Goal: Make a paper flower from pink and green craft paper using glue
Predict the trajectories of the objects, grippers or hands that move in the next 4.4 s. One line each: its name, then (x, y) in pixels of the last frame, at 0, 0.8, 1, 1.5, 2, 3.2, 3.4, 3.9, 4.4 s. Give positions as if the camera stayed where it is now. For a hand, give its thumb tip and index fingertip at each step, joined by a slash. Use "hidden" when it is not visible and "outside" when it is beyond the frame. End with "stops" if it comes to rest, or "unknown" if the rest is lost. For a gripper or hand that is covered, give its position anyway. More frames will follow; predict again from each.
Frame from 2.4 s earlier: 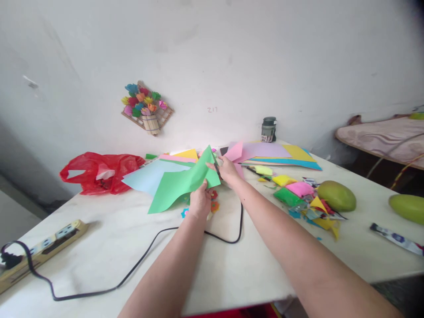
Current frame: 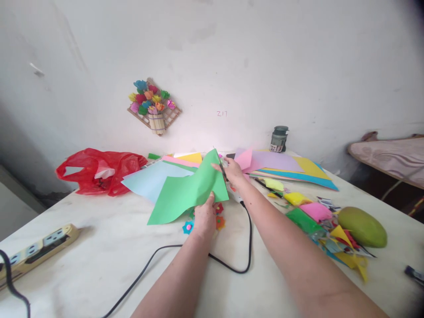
large green paper sheet: (189, 192) (189, 193) (189, 193) (186, 193) (170, 178) (132, 203) stops
black-handled scissors: (223, 170) (221, 164) (221, 164) (224, 163) (252, 171) (261, 189) stops
thin green paper strip: hidden hidden hidden (227, 194) (227, 194) (227, 194) (221, 188) (223, 183) (227, 190)
left hand: (213, 191)/(211, 195) (215, 191)/(211, 193) (215, 192)/(210, 192) (210, 190)/(207, 191) (190, 174)/(184, 175) (211, 182)/(211, 186) (216, 181)/(216, 190) (222, 177)/(218, 181) (225, 182)/(221, 185)
right hand: (215, 166)/(222, 158) (214, 162)/(222, 155) (215, 162)/(222, 156) (215, 159)/(221, 156) (245, 177)/(249, 177) (224, 197)/(224, 192) (220, 193)/(223, 195) (227, 179)/(232, 187) (240, 187)/(245, 182)

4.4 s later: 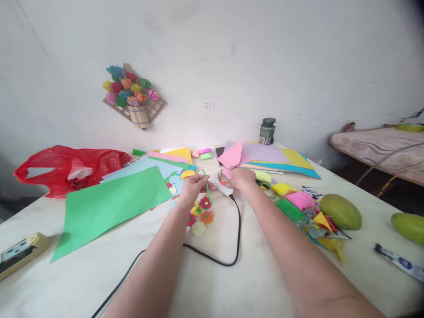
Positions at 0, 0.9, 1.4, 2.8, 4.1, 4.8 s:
thin green paper strip: (207, 186) (192, 181) (199, 174) (202, 176) (200, 189) (202, 178)
pink paper cone: hidden (222, 160) hidden (200, 190) (195, 202) (201, 192)
left hand: (212, 177)/(208, 180) (193, 169)/(192, 172) (201, 164)/(201, 165) (197, 172)/(197, 175) (205, 180)/(204, 180) (202, 171)/(199, 166)
right hand: (229, 181)/(234, 176) (227, 165)/(228, 167) (209, 175)/(208, 174) (204, 169)/(202, 165) (213, 166)/(209, 164) (208, 171)/(207, 167)

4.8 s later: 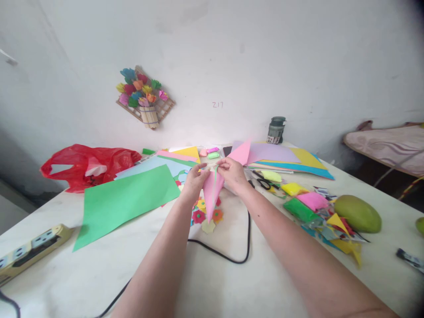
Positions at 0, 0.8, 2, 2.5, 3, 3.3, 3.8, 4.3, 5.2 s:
thin green paper strip: (216, 175) (217, 183) (235, 154) (232, 155) (223, 157) (218, 156) (213, 154) (215, 158) (211, 158)
pink paper cone: (212, 190) (207, 182) (211, 183) stops
left hand: (211, 169)/(208, 165) (194, 162)/(218, 173) (203, 167)/(221, 185) (203, 167)/(220, 185) (204, 166)/(221, 183) (204, 166)/(223, 181) (215, 173)/(221, 178) (216, 176)/(223, 184) (217, 175)/(222, 182)
right hand: (217, 170)/(216, 165) (220, 166)/(217, 162) (246, 128)/(247, 126) (242, 128)/(244, 127) (227, 138)/(230, 137) (216, 150)/(219, 146) (212, 161)/(215, 140) (215, 159)/(212, 144) (216, 159)/(209, 148)

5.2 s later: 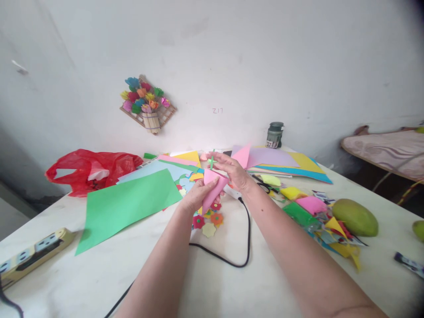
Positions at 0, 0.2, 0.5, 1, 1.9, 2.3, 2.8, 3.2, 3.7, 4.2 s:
thin green paper strip: (212, 163) (212, 161) (218, 149) (231, 165) (231, 186) (231, 195) hidden hidden hidden hidden
pink paper cone: (213, 187) (212, 187) (213, 186) (191, 177) (193, 171) (193, 174) (195, 172) (197, 170) stops
left hand: (218, 180)/(222, 187) (218, 180)/(223, 186) (219, 181)/(222, 185) (197, 168)/(196, 169) (188, 164)/(194, 163) (165, 169)/(189, 161) (180, 164)/(192, 162) (195, 167)/(193, 162) (196, 168)/(190, 160) (196, 167)/(192, 163)
right hand: (216, 164)/(210, 153) (217, 161)/(209, 154) (219, 156)/(213, 148) (224, 153)/(224, 151) (202, 188)/(209, 190) (205, 191)/(208, 190) (204, 185)/(209, 184) stops

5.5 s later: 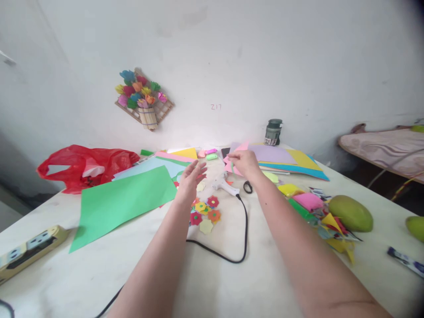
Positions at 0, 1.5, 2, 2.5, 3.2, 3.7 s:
thin green paper strip: (233, 168) (204, 205) (206, 208) (202, 208) (197, 212) (198, 211)
pink paper cone: (229, 164) (235, 176) stops
left hand: (200, 165)/(199, 161) (206, 197)/(205, 200) (206, 200)/(201, 200) (202, 200)/(198, 202) (195, 195)/(192, 197) (197, 194)/(194, 198)
right hand: (229, 159)/(225, 157) (197, 183)/(200, 184) (199, 186)/(198, 188) (196, 190)/(198, 193) (202, 183)/(203, 190) (201, 183)/(200, 190)

